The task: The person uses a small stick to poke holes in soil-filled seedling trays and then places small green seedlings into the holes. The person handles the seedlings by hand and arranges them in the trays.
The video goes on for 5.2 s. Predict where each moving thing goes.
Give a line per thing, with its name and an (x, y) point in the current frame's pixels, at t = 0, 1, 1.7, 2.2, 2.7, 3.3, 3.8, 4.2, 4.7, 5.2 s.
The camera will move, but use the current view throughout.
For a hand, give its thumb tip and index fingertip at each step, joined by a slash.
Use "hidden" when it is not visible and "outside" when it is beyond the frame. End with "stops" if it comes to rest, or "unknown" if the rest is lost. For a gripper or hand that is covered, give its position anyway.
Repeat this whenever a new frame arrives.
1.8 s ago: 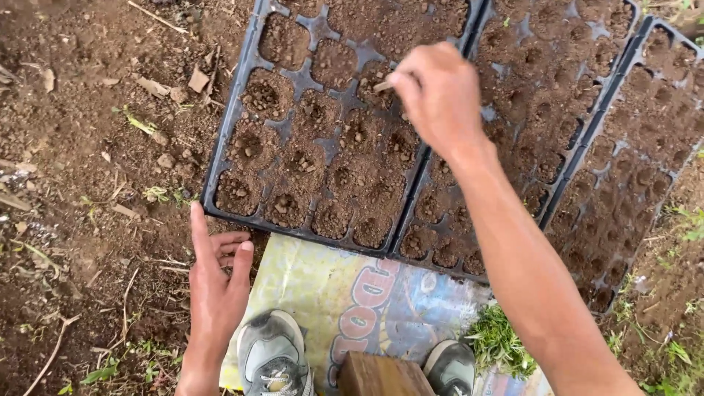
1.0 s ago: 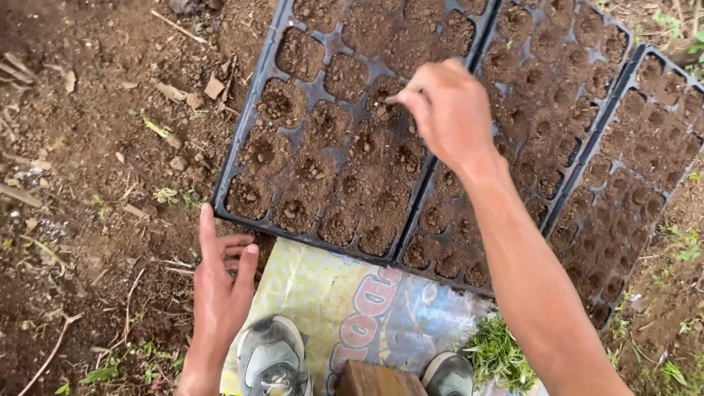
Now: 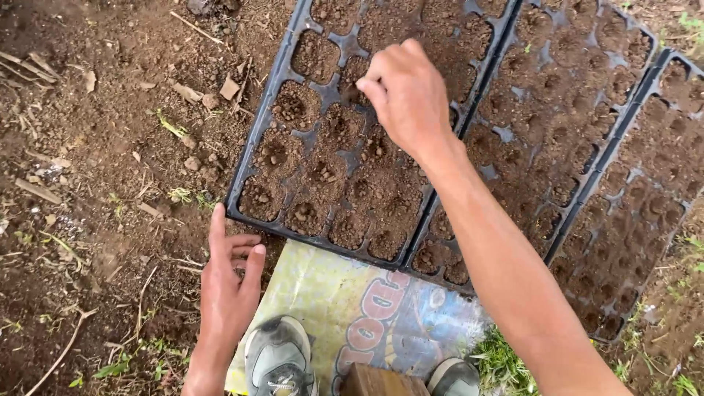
small wooden stick: (389, 98) (363, 81) (363, 87) (360, 85) (358, 82) (340, 59) (325, 38) (321, 49) (318, 61) (404, 103)
right hand: (360, 82)/(377, 91) (366, 74)/(382, 90) (368, 84)/(380, 95) (367, 84)/(381, 94) (368, 72)/(375, 110) (308, 62)/(325, 69) (335, 20)/(342, 46) (316, 51)/(329, 65) (321, 53)/(333, 70) (421, 92)/(425, 107)

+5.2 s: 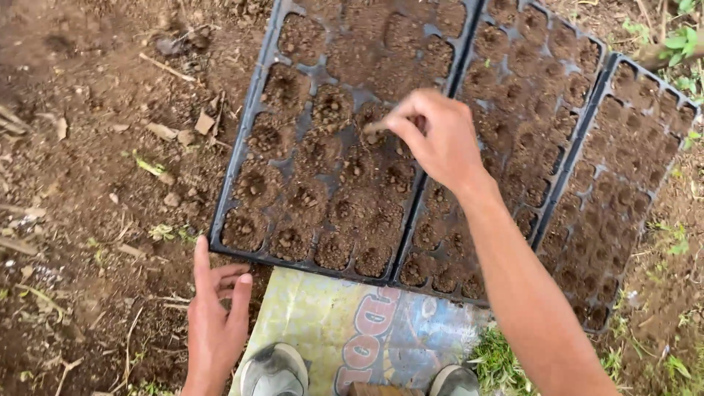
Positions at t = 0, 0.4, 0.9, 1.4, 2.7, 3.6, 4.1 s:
small wooden stick: (375, 126) (434, 99) (435, 91) (424, 99) (395, 72) (396, 68) (354, 53)
right hand: (390, 115)/(395, 129) (441, 88)/(441, 105) (452, 80)/(449, 95) (427, 94)/(433, 100) (402, 63)/(411, 76) (408, 56)/(413, 77) (356, 41)/(361, 58)

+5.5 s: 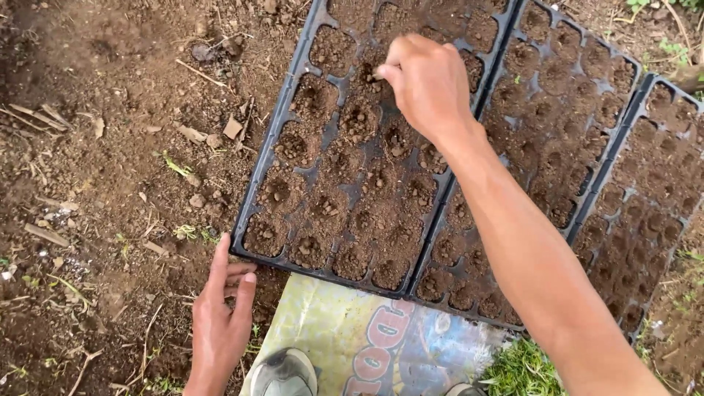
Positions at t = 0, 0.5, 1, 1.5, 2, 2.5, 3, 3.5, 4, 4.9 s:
small wooden stick: (376, 75) (375, 55) (336, 50) (322, 58) (338, 36) (339, 52) (430, 40) (472, 71) hidden hidden
right hand: (376, 70)/(393, 80) (387, 48)/(392, 52) (335, 38)/(346, 51) (323, 53)/(340, 58) (342, 20)/(351, 36) (339, 43)/(351, 53) (449, 27)/(447, 41) (473, 65)/(484, 79) (463, 62)/(478, 79) (469, 60)/(476, 76)

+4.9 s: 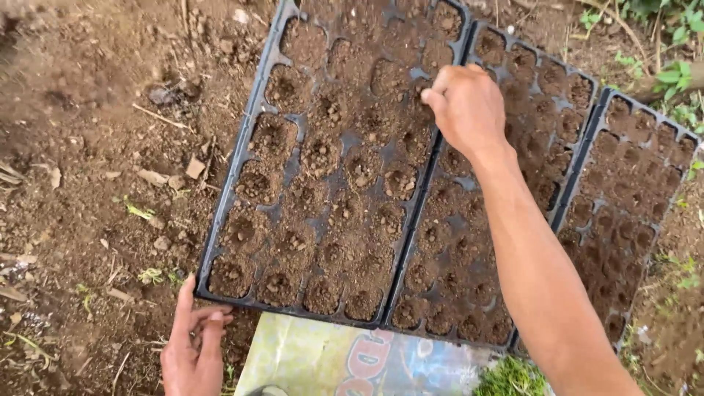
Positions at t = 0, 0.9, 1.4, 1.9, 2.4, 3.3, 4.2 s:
small wooden stick: hidden (398, 80) (394, 81) (394, 81) (394, 80) (395, 59) (345, 56)
right hand: (424, 90)/(432, 105) (396, 68)/(411, 94) (397, 70)/(409, 91) (391, 72)/(404, 89) (407, 69)/(412, 87) (413, 55)/(406, 46) (346, 57)/(352, 39)

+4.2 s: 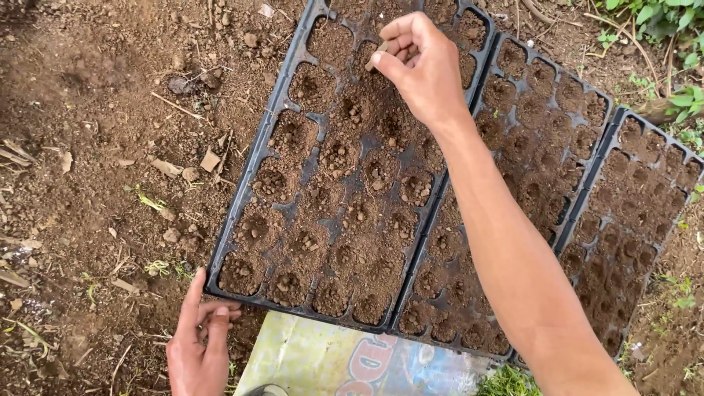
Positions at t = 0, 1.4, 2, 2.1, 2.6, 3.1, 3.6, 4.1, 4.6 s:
small wooden stick: (375, 57) (379, 59) (380, 59) (378, 64) (374, 65) (385, 39) (327, 38) (335, 34) (330, 37)
right hand: (376, 58)/(384, 40) (384, 54)/(383, 56) (387, 53)/(387, 55) (382, 60)/(383, 60) (384, 53)/(384, 58) (402, 31)/(399, 26) (330, 27)/(328, 34) (337, 23)/(339, 35) (332, 29)/(337, 36)

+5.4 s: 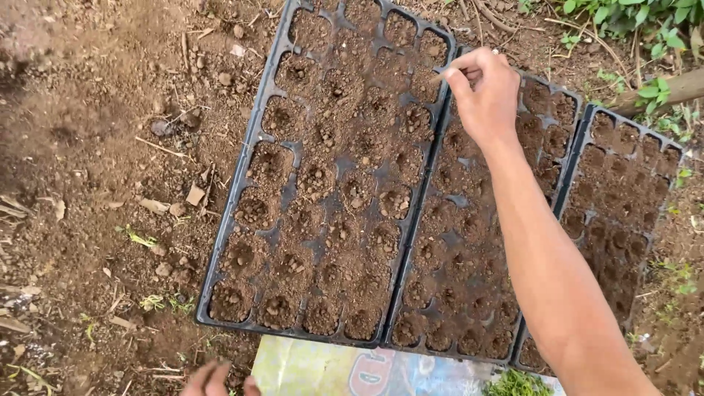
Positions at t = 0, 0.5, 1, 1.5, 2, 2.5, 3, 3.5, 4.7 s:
small wooden stick: (436, 78) (452, 85) (455, 78) (438, 81) (454, 66) (443, 76) (457, 52) (439, 71) (409, 44)
left hand: (246, 371)/(223, 360) (199, 194)/(174, 162) (209, 240)/(207, 172) (188, 223)/(208, 169) (168, 222)/(210, 171) (169, 222)/(210, 170) (165, 225)/(209, 171) (166, 222)/(209, 168) (163, 219)/(208, 166)
right hand: (450, 71)/(446, 77) (457, 81)/(459, 82) (465, 72)/(463, 74) (439, 75)/(441, 79) (460, 60)/(460, 67) (447, 73)/(445, 77) (468, 49)/(469, 51) (445, 68)/(445, 73) (419, 38)/(418, 41)

